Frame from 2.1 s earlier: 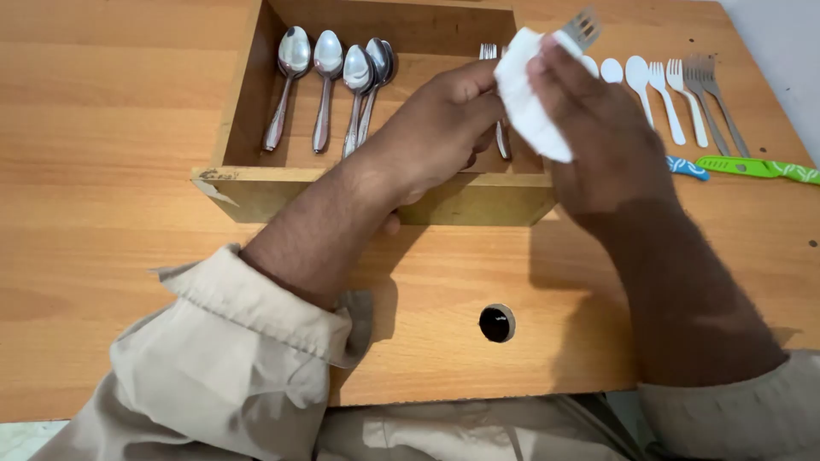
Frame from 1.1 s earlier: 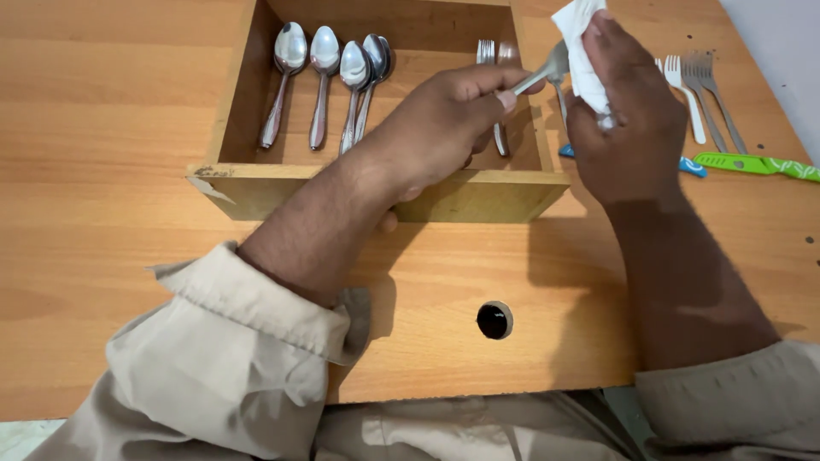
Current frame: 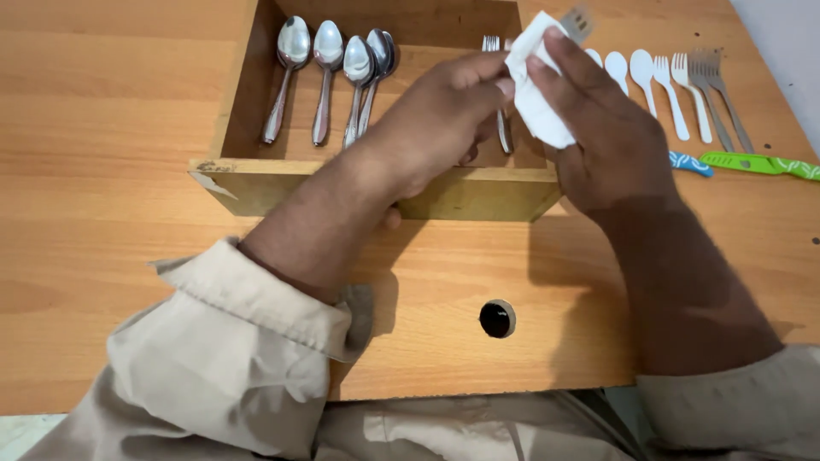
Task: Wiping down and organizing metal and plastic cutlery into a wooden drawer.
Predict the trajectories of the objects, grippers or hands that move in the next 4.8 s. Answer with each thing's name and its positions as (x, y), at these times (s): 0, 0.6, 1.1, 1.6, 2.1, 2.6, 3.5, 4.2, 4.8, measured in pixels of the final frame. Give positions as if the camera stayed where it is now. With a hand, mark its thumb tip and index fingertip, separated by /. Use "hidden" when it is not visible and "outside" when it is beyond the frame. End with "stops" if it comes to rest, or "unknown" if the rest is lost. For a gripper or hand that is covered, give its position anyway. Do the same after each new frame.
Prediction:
white paper napkin: (536, 83) (569, 59) (616, 52) (483, 96) (468, 116) (502, 107) (651, 117) (597, 213) (592, 212)
metal fork: (561, 36) (528, 74) (533, 58) (506, 51) (485, 57) (517, 47) (509, 43) (498, 98) (502, 94)
left hand: (512, 84)/(546, 75) (510, 90)/(548, 73) (515, 64)/(542, 55) (441, 2)/(539, 46) outside/(521, 37) (489, 20)/(538, 54) (488, 51)/(525, 47) (491, 111)/(498, 109) (463, 125)/(473, 109)
right hand: (565, 120)/(533, 63) (607, 121)/(561, 34) (631, 69)/(641, 21) (529, 144)/(475, 93) (480, 164)/(438, 128) (511, 159)/(465, 120) (687, 131)/(669, 92) (623, 213)/(594, 206) (618, 219)/(584, 204)

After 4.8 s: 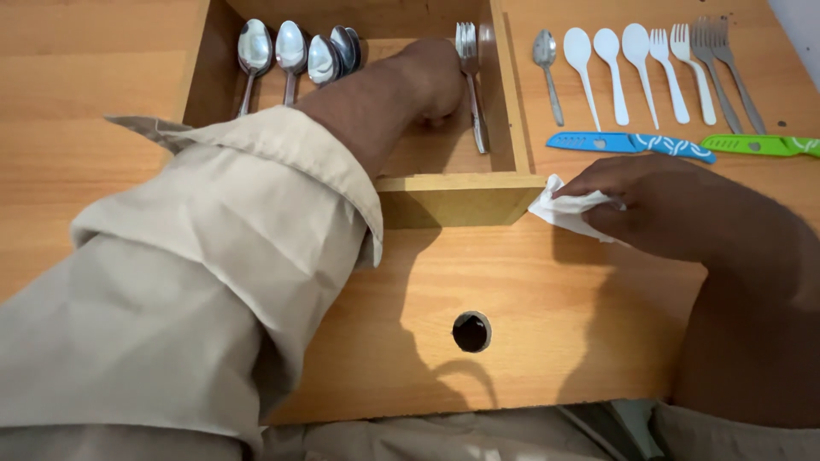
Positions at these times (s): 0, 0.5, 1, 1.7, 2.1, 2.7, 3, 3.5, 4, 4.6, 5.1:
white paper napkin: (569, 209) (602, 200) (609, 186) (609, 186) (609, 186) (609, 186) (609, 186) (609, 186) (585, 193) (592, 74) (498, 79)
metal fork: (471, 87) (491, 65) (491, 65) (491, 65) (491, 65) (491, 65) (491, 65) (491, 65) (491, 65) hidden hidden
metal fork: (739, 79) (739, 79) (739, 79) (754, 37) outside outside (530, 60) (451, 60) (447, 65) (479, 59) outside
left hand: (436, 122)/(446, 104) (440, 112)/(404, 135) (450, 115)/(412, 151) (455, 109)/(418, 146) (452, 111)/(418, 149) (467, 85)/(435, 125) (511, 78)/(516, 101) (450, 67)/(459, 79) (455, 65)/(457, 83) (493, 82)/(487, 102) (469, 86)/(487, 84)
right hand: (598, 214)/(563, 199) (594, 146)/(594, 156) (766, 57)/(773, 71) (754, 77)/(752, 90) (792, 44)/(790, 22) (619, 56)/(618, 54) (516, 118)/(519, 111) (615, 132)/(629, 135) (579, 188)/(584, 149) (595, 78)/(648, 19) (482, 134)/(505, 43)

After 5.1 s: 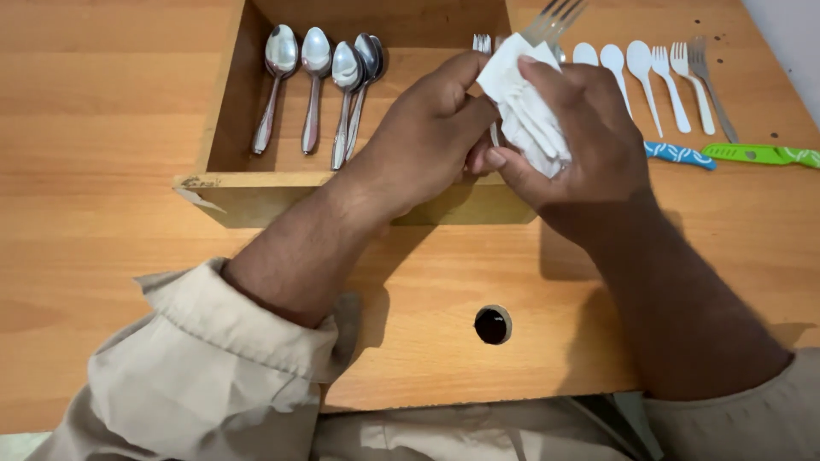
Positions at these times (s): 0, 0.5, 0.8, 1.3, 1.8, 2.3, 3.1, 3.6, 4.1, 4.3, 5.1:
white paper napkin: (525, 102) (562, 65) (549, 78) (535, 92) (548, 73) (609, 47) (573, 68) (587, 57) (628, 46) (526, 79) (438, 177)
metal fork: (538, 32) (506, 86) (506, 93) (501, 100) (504, 93) (497, 89) (503, 100) (503, 96) (507, 90) (476, 102) (483, 68)
left hand: (490, 106)/(508, 105) (500, 103)/(541, 72) (504, 104)/(544, 86) (502, 109)/(512, 131) (490, 110)/(537, 85) (479, 107)/(522, 88) (488, 111)/(534, 111) (488, 110)/(527, 93) (489, 105)/(527, 89) (478, 86)/(509, 77) (403, 6)/(509, 46)
right hand: (499, 152)/(526, 67) (597, 119)/(570, 29) (534, 125)/(550, 45) (559, 142)/(532, 63) (572, 140)/(551, 39) (620, 106)/(632, 2) (605, 118)/(579, 38) (610, 119)/(607, 24) (636, 108)/(655, 3) (550, 138)/(538, 59) (489, 215)/(428, 161)

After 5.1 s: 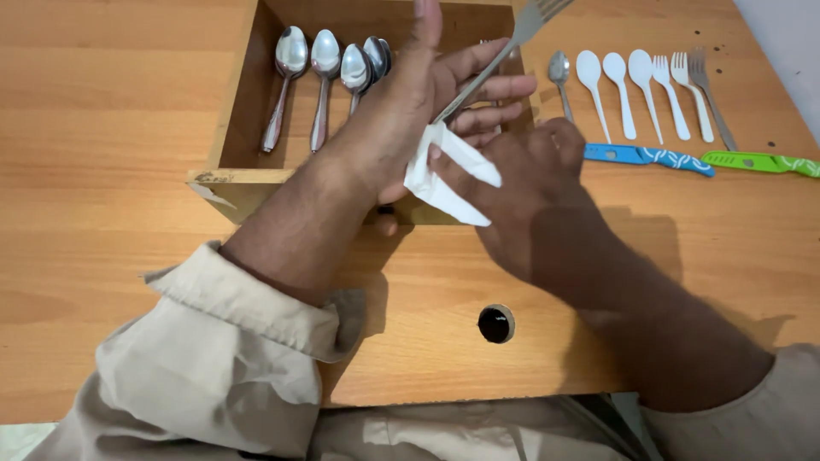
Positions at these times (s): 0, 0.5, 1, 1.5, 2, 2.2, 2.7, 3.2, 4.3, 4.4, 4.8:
white paper napkin: (446, 173) (548, 69) (549, 70) (676, 37) (600, 56) (633, 53) (466, 142) (479, 126) (722, 44) (738, 43) (726, 35)
metal fork: (492, 67) (512, 104) (515, 103) (513, 73) (528, 94) (533, 100) (499, 79) (496, 69) (490, 69) (489, 77) (490, 96)
left hand: (415, 4)/(519, 45) (517, 123)/(545, 105) (518, 123)/(548, 118) (489, 85)/(526, 84) (515, 111)/(535, 112) (512, 115)/(536, 120) (443, 12)/(521, 95) (424, 12)/(527, 56) (471, 73)/(494, 82) (461, 85)/(483, 91) (479, 97)/(486, 103)
right hand: (495, 214)/(436, 158) (574, 121)/(558, 46) (575, 127)/(552, 49) (669, 70)/outside (614, 98)/(613, 23) (621, 82)/(638, 22) (513, 183)/(457, 132) (530, 165)/(475, 113) (717, 97)/outside (751, 80)/outside (742, 91)/outside

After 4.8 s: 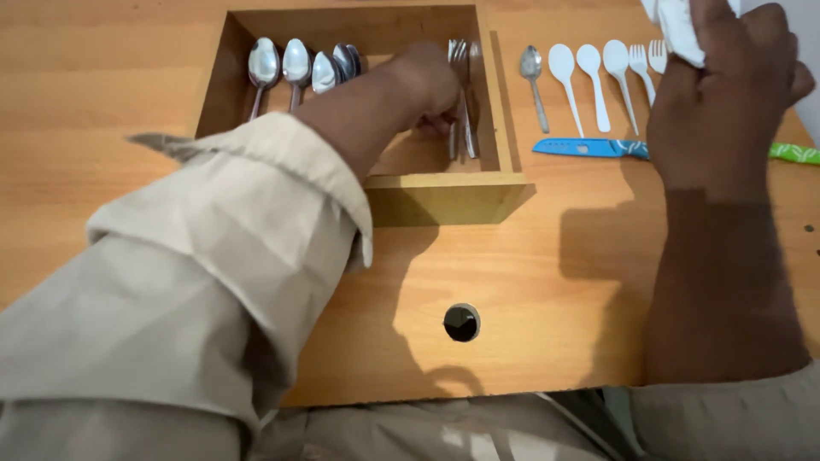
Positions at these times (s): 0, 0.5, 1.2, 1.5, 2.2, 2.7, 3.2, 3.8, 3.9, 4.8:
white paper napkin: (679, 28) (632, 43) (602, 192) (602, 192) (602, 192) (602, 192) (602, 192) (612, 192) (609, 193) (538, 120)
metal fork: (455, 102) (462, 101) (472, 88) stops
metal fork: (619, 112) (619, 112) (619, 112) (619, 112) outside outside (549, 52) (447, 62) (442, 63) (440, 55)
left hand: (447, 103)/(455, 109) (437, 101)/(436, 103) (417, 118)/(398, 105) (416, 120)/(400, 114) (438, 110)/(409, 127) (437, 113)/(407, 123) (488, 91)/(489, 92) (452, 84)/(453, 37) (446, 82)/(444, 36) (433, 77)/(438, 54)
right hand: (697, 83)/outside (661, 90)/(640, 37) (769, 62)/(754, 76) (731, 106)/(702, 114) (713, 75)/(707, 80) (750, 30)/(743, 34) (542, 70)/(553, 65) (607, 169)/(658, 164) (598, 185)/(656, 163) (534, 124)/(555, 67)

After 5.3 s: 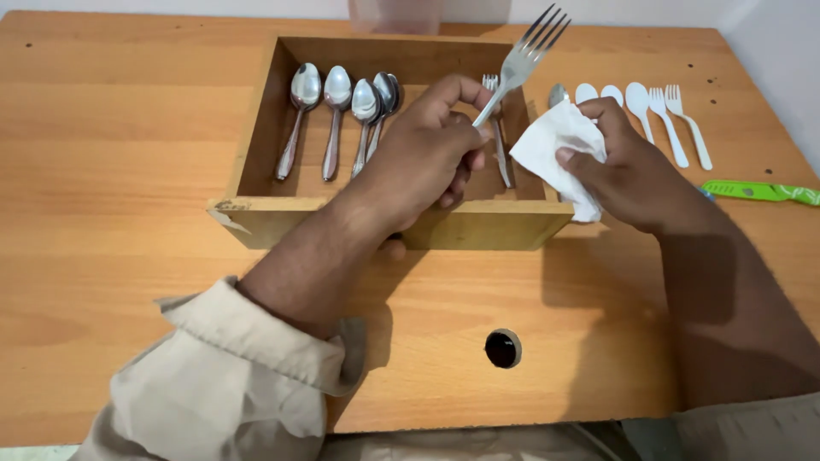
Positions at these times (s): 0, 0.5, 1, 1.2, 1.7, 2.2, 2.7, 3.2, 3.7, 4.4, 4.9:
white paper napkin: (559, 154) (569, 138) (546, 102) (565, 87) (546, 101) (605, 74) (568, 90) (552, 99) (529, 115) (538, 120) (448, 191)
metal fork: (493, 102) (493, 113) (502, 126) (512, 119) (504, 129) (505, 129) (512, 131) (505, 130) (551, 90) (483, 144) (473, 116)
left hand: (484, 133)/(495, 117) (480, 138)/(496, 128) (502, 136)/(516, 132) (503, 135)/(523, 128) (500, 143)/(520, 136) (490, 146)/(503, 154) (506, 143)/(528, 149) (501, 140)/(523, 156) (495, 146)/(501, 161) (487, 83)/(464, 168) (407, 58)/(517, 84)
right hand: (565, 153)/(577, 115) (564, 183)/(585, 106) (531, 140)/(543, 80) (579, 113)/(570, 56) (567, 147)/(543, 79) (599, 116)/(612, 49) (587, 127)/(582, 62) (578, 138)/(560, 74) (554, 148)/(530, 98) (555, 157)/(543, 103) (483, 222)/(440, 173)

